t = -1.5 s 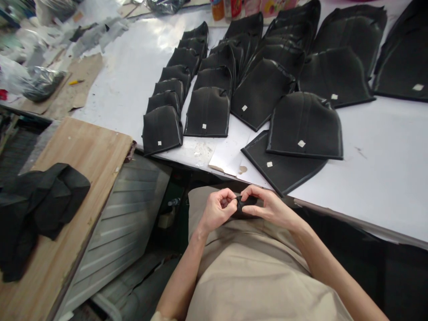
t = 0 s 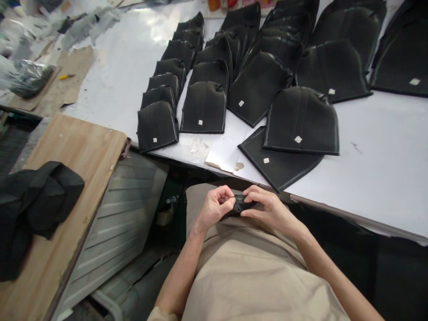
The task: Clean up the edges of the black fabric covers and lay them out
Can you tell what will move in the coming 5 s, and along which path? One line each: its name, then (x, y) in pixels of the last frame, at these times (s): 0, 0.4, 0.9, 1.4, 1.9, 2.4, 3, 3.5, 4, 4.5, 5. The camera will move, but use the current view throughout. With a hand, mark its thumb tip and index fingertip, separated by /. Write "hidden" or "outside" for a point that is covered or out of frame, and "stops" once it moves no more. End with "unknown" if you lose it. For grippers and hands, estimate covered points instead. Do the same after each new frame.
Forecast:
black fabric cover: (239, 204) (237, 204) (235, 203) (239, 201) (242, 201) (238, 198) (238, 198) (234, 198) (233, 198) (231, 197) (234, 200)
left hand: (234, 199)/(230, 203) (234, 196)/(233, 203) (235, 193)/(236, 202) (243, 206)/(237, 201) (247, 208)/(236, 202) (242, 205)/(230, 206) (241, 203)/(230, 204) (233, 205)/(223, 204) (232, 204)/(217, 203) (228, 201)/(216, 200) (229, 198)/(227, 202)
right hand: (241, 212)/(247, 208) (241, 205)/(244, 207) (243, 200)/(244, 203) (244, 200)/(245, 202) (245, 199)/(249, 202) (244, 195)/(250, 195) (244, 194)/(253, 196) (247, 191)/(256, 194) (246, 190)/(255, 191) (246, 195)/(252, 195) (241, 198)/(246, 199)

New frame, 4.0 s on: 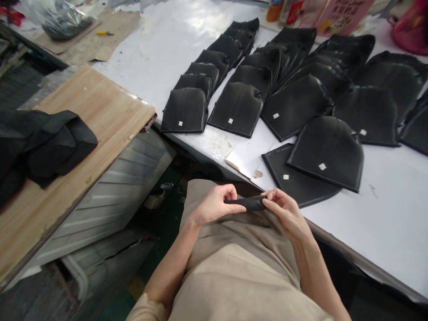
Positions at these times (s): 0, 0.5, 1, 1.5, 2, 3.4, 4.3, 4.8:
left hand: (247, 209)/(231, 203) (244, 205)/(230, 200) (246, 202)/(241, 205) (245, 202)/(237, 210) (248, 200)/(240, 208) (245, 205)/(237, 204) (239, 204)/(230, 202) (237, 202)/(229, 202)
right hand: (264, 200)/(271, 203) (263, 204)/(269, 206) (256, 206)/(261, 209) (251, 218)/(254, 220) (253, 206)/(259, 208) (259, 201)/(265, 203) stops

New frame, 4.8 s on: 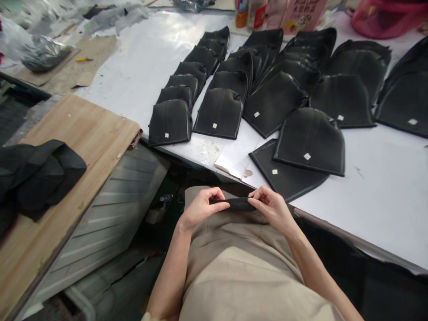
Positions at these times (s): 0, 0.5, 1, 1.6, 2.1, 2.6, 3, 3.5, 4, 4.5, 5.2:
black fabric cover: (235, 204) (239, 205) (239, 206) (237, 204) (237, 207) (237, 208) (235, 205) (236, 203) (235, 203) (231, 209) (222, 206)
left hand: (230, 203)/(222, 205) (241, 207)/(230, 211) (240, 208)/(230, 212) (238, 208)/(232, 211) (237, 209)/(230, 212) (238, 211)/(231, 213) (238, 209)/(233, 211) (242, 206)/(236, 209) (242, 205)/(233, 211) (227, 201)/(221, 208) (201, 195)/(203, 198)
right hand: (250, 198)/(256, 202) (241, 206)/(245, 206) (242, 211)/(244, 205) (241, 209)/(244, 203) (240, 214)/(244, 213) (239, 213)/(245, 211) (242, 206)/(242, 210) (243, 203)/(242, 207) (241, 201)/(242, 204) (239, 206)/(241, 203) (249, 201)/(247, 196)

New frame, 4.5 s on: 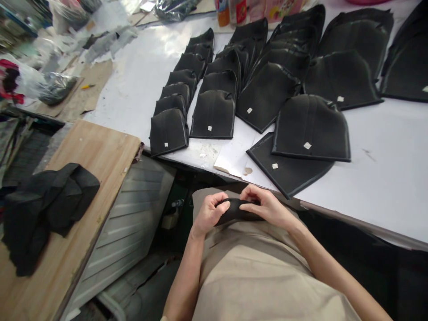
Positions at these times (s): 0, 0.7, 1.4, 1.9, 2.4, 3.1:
black fabric cover: (233, 209) (224, 207) (222, 208) (223, 209) (225, 210) (225, 205)
left hand: (229, 202)/(223, 210) (202, 198)/(205, 201) (208, 201)/(208, 210) (212, 203)/(209, 212) (210, 203)/(207, 214) (200, 194)/(201, 202)
right hand: (240, 206)/(242, 202) (250, 199)/(248, 195) (234, 202)/(236, 197) (233, 204)/(236, 200) (238, 213)/(249, 211) (251, 193)/(253, 192)

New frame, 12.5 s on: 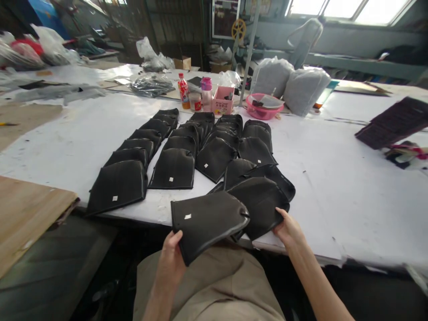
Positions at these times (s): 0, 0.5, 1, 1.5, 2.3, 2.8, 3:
black fabric cover with white sticker: (207, 223) (178, 238) (179, 240) (180, 241) (178, 246) (191, 249) (194, 247)
left hand: (181, 230)/(187, 224) (169, 265)/(170, 254) (175, 269)/(174, 260) (175, 266)/(172, 260) (170, 269)/(168, 263) (162, 267)/(153, 248) (174, 258)/(167, 228)
right hand: (272, 206)/(272, 206) (260, 222)/(260, 217) (205, 218)/(206, 210) (201, 233)/(205, 236) (203, 242)/(205, 244) (207, 251)/(216, 253) (213, 255)/(223, 257)

